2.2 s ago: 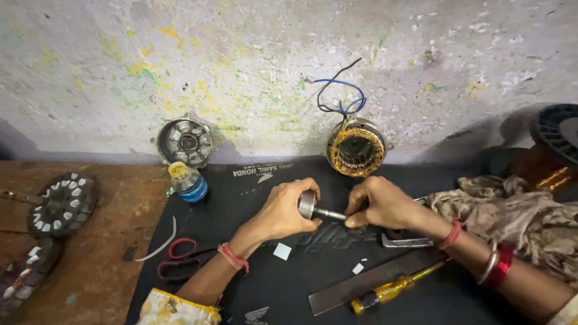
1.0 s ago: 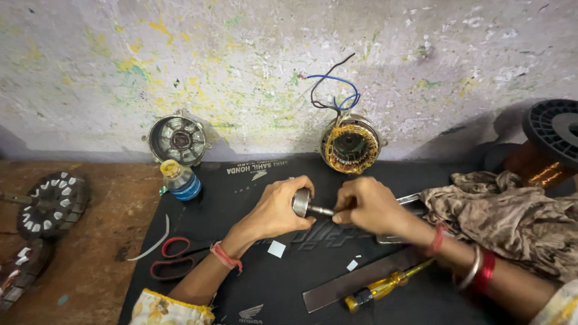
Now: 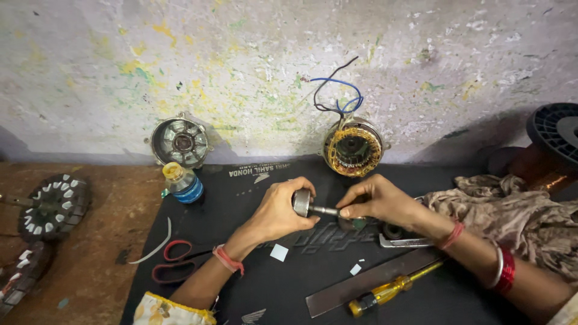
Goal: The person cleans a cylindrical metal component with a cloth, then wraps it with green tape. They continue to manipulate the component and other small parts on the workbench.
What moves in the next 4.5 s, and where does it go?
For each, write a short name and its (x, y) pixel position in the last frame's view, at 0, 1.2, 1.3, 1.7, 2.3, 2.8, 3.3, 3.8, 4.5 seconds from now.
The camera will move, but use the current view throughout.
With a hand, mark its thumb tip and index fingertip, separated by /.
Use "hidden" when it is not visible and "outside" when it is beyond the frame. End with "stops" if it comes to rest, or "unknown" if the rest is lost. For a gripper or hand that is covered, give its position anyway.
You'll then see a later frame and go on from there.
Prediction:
green-backed sandpaper strip: (355, 222) (328, 207) (328, 208) (331, 212) (324, 209) (329, 208) (328, 208) (320, 205) hidden
left hand: (317, 220)/(312, 196) (318, 225)/(310, 191) (320, 225)/(311, 192) (322, 220)/(310, 193) (313, 192)/(305, 190) (315, 190)/(307, 190) (312, 188)/(306, 190) (315, 185)/(302, 188) (310, 167)/(310, 183)
right hand: (343, 214)/(338, 212) (328, 215)/(326, 199) (328, 216)/(326, 202) (326, 220)/(324, 204) (323, 217)/(325, 206) (324, 216)/(327, 204) (323, 215)/(326, 199) (324, 213)/(324, 197) (322, 205)/(324, 196)

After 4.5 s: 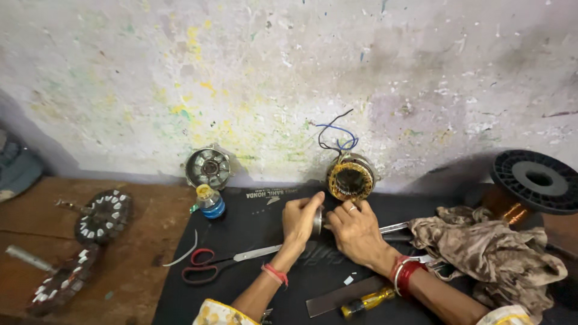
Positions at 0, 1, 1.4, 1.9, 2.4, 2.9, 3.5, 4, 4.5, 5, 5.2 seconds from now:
metal motor rotor with shaft: (318, 219) (318, 228) (315, 227) (315, 226) (302, 215) (307, 221) (318, 231) (312, 224) (310, 224) (307, 223) (303, 217)
green-backed sandpaper strip: hidden (325, 253) (325, 246) (322, 243) (325, 223) (324, 241) (329, 242) (321, 231) (335, 218) (332, 236) (327, 230)
left hand: (321, 194)/(320, 207) (320, 210)/(318, 212) (314, 206)/(315, 209) (311, 206)/(314, 209) (296, 196)/(304, 198) (302, 200)/(306, 204) (315, 209)/(318, 211) (309, 204)/(314, 207) (305, 204)/(312, 207) (299, 202)/(309, 208) (292, 195)/(306, 202)
right hand: (329, 225)/(331, 217) (325, 231)/(324, 241) (320, 235)/(323, 244) (323, 238)/(326, 239) (327, 230)/(330, 223) (328, 237)/(332, 230) (327, 228)/(325, 242) (320, 239)/(322, 226) (338, 221)/(337, 218) (335, 231)/(330, 225) (328, 247)/(328, 228)

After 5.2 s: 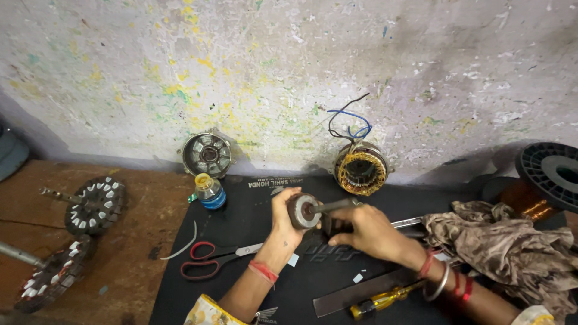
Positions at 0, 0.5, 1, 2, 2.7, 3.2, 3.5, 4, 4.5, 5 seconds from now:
metal motor rotor with shaft: (306, 211) (304, 210) (311, 216) (313, 222) stops
green-backed sandpaper strip: (332, 226) (347, 212) (353, 216) (330, 219) (325, 231) (323, 225) (323, 227) (320, 251) (325, 247) (324, 230)
left hand: (294, 187)/(309, 195) (296, 188)/(311, 198) (305, 191)/(312, 198) (310, 195)/(313, 203) (312, 197)/(317, 206) (308, 196)/(312, 206) (307, 196)/(312, 206) (308, 197)/(314, 206) (307, 198)/(316, 206) (311, 192)/(317, 205)
right hand: (334, 244)/(333, 224) (353, 211)/(342, 197) (352, 207)/(338, 201) (335, 220)/(333, 212) (328, 231)/(326, 223) (323, 236)/(324, 218) (323, 238)/(325, 216) (323, 231)/(326, 243) (324, 229)/(329, 242) (325, 237)/(328, 231)

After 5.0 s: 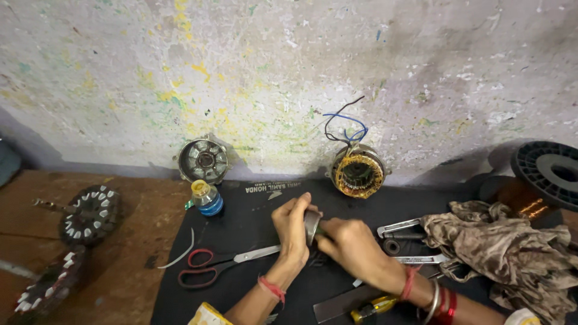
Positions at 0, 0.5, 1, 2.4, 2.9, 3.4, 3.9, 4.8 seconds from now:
metal motor rotor with shaft: (312, 227) (311, 224) (315, 220) (313, 229) (314, 226) (314, 224) (313, 223) (302, 220)
green-backed sandpaper strip: (321, 233) (322, 228) (328, 223) (323, 241) (325, 228) (326, 227) (328, 226) (333, 220)
left hand: (307, 195)/(314, 208) (312, 193)/(316, 202) (315, 197)/(319, 195) (305, 196)/(315, 207) (302, 192)/(313, 206) (304, 196)/(316, 198) (300, 197)/(314, 197) (287, 189)/(295, 199)
right hand: (322, 241)/(325, 234) (325, 237)/(327, 222) (329, 232)/(330, 223) (328, 237)/(328, 236) (327, 237)/(330, 227) (329, 236)/(332, 225) (329, 234)/(329, 224) (333, 224)/(331, 216)

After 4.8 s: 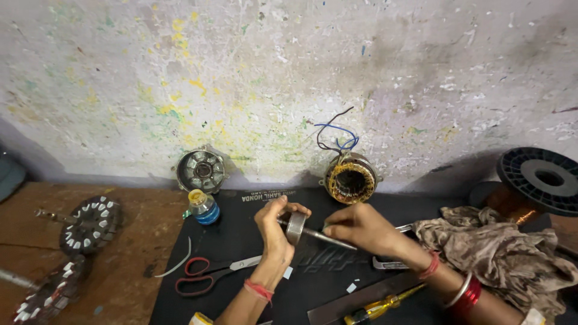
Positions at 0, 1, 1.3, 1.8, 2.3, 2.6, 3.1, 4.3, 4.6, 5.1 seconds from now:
metal motor rotor with shaft: (297, 228) (302, 231) (307, 234) (306, 232) (307, 243) (305, 235) (308, 238) (292, 222) (296, 224) (326, 234)
green-backed sandpaper strip: (327, 227) (312, 233) (317, 244) (318, 249) (323, 270) (316, 243) (319, 262) (350, 275) stops
stained beige cloth: (490, 252) (490, 252) (490, 252) (490, 252) (490, 252) (490, 252) (490, 252) (490, 252) (483, 262) (435, 252)
left hand: (282, 198)/(290, 208) (284, 205)/(296, 213) (288, 208)/(300, 217) (287, 203)/(302, 215) (288, 211)/(305, 225) (280, 204)/(297, 217) (287, 204)/(304, 219) (268, 205)/(282, 206) (279, 202)/(288, 208) (328, 214)/(326, 219)
right hand: (326, 231)/(325, 224) (317, 243)/(317, 230) (317, 244)/(314, 233) (320, 245)/(320, 249) (322, 242)/(321, 250) (320, 245)/(320, 245) (318, 245)/(321, 257) (393, 235)/(398, 214) (445, 233)/(463, 227) (428, 213)/(435, 205)

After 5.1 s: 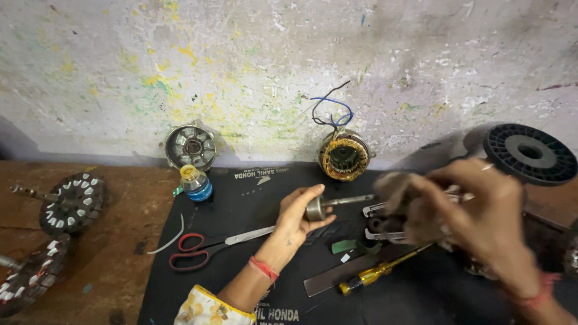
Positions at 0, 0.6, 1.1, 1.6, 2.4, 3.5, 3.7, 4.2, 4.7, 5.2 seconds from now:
metal motor rotor with shaft: (318, 207) (321, 214) (322, 215) (324, 210) (305, 203) (304, 203) (310, 205) (320, 213) (325, 216) (327, 214)
stained beige cloth: (433, 215) (447, 223) (441, 229) (435, 222) (411, 231) (413, 220) (413, 210) (439, 225) (435, 228) (429, 231)
left hand: (320, 188)/(318, 192) (322, 189)/(324, 199) (324, 192)/(321, 200) (333, 209)/(326, 202) (303, 183)/(305, 186) (297, 178)/(304, 190) (310, 182)/(313, 191) (320, 192)/(321, 196) (324, 196)/(322, 200) (331, 204)/(327, 194)
right hand: (423, 182)/(430, 173) (341, 226)/(334, 211) (334, 222)/(332, 209) (338, 213)/(334, 220) (408, 170)/(392, 170) (401, 167)/(391, 174) (422, 155)/(409, 161) (328, 225)/(335, 210) (329, 228)/(333, 221) (332, 226)/(330, 229)

